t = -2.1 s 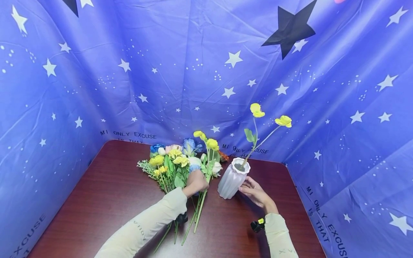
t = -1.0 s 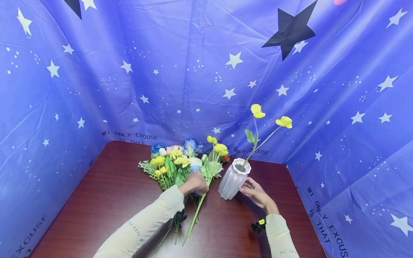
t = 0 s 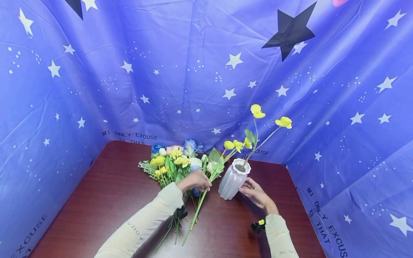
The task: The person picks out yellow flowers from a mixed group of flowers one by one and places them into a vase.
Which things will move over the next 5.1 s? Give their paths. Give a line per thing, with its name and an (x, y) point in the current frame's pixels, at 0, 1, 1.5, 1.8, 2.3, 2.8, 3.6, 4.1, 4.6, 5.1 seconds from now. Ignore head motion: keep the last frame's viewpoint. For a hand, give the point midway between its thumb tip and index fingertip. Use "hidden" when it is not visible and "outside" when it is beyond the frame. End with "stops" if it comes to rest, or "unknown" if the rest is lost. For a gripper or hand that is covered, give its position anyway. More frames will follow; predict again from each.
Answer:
yellow poppy stem with several blooms: (216, 168) (213, 160) (213, 154) (213, 152) (213, 151) (215, 146) (216, 142) (218, 139) (219, 135) (222, 130)
left hand: (216, 188) (214, 182) (215, 175) (215, 171) (215, 170) (219, 167) (221, 162) (222, 159) (223, 156) (226, 152)

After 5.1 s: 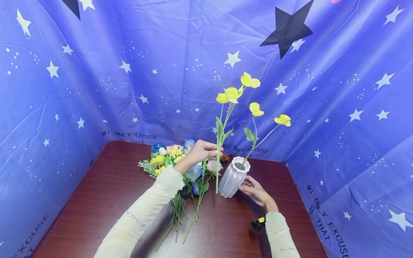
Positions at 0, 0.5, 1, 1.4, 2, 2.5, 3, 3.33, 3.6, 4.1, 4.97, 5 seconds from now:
yellow poppy stem with several blooms: (221, 129) (218, 118) (217, 108) (217, 101) (231, 115) (239, 124) (241, 130) (242, 132) (240, 133) (241, 134) (242, 137) (242, 137)
left hand: (226, 151) (227, 141) (228, 129) (229, 124) (239, 136) (243, 145) (244, 151) (245, 154) (245, 155) (243, 160) stops

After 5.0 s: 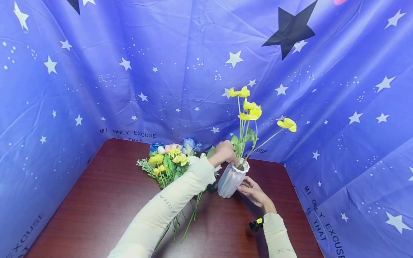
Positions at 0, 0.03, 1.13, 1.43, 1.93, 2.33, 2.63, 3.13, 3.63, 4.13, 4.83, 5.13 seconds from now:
left hand: (242, 162) (242, 162) (239, 161) (239, 162) (235, 160) (225, 158) (216, 157) (200, 160) (193, 175) (192, 192) (197, 198) (197, 198)

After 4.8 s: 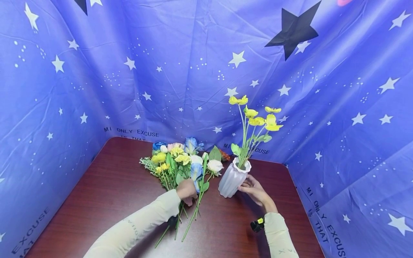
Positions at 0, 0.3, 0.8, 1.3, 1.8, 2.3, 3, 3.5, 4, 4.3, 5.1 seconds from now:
yellow carnation: (181, 174) (182, 173) (181, 169) (178, 166) (175, 167) (177, 164) (185, 159) (192, 154) (199, 146) (206, 141) (225, 135)
left hand: (199, 197) (198, 196) (194, 196) (183, 186) (180, 186) (170, 179) (179, 172) (187, 169) (196, 164) (204, 160) (227, 154)

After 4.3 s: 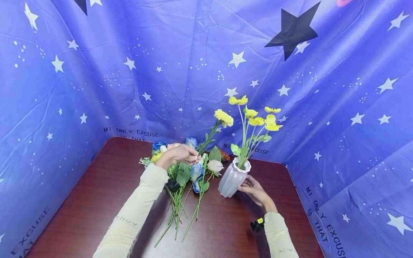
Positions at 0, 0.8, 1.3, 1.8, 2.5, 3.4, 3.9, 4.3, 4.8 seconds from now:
yellow carnation: (206, 141) (225, 135) (234, 132) (243, 136) (248, 141) (246, 144) (248, 145) (247, 143) (244, 140)
left hand: (204, 160) (227, 154) (239, 150) (245, 151) (247, 154) (246, 158) (246, 156) stops

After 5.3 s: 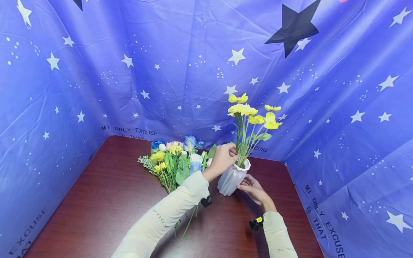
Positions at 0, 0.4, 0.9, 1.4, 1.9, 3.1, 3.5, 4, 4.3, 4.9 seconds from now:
yellow carnation: (240, 139) (240, 141) (240, 143) (243, 148) (242, 148) (238, 150) stops
left hand: (243, 154) (243, 156) (245, 158) (244, 160) (242, 164) (240, 158) (239, 160) (226, 162) (215, 158) (194, 155)

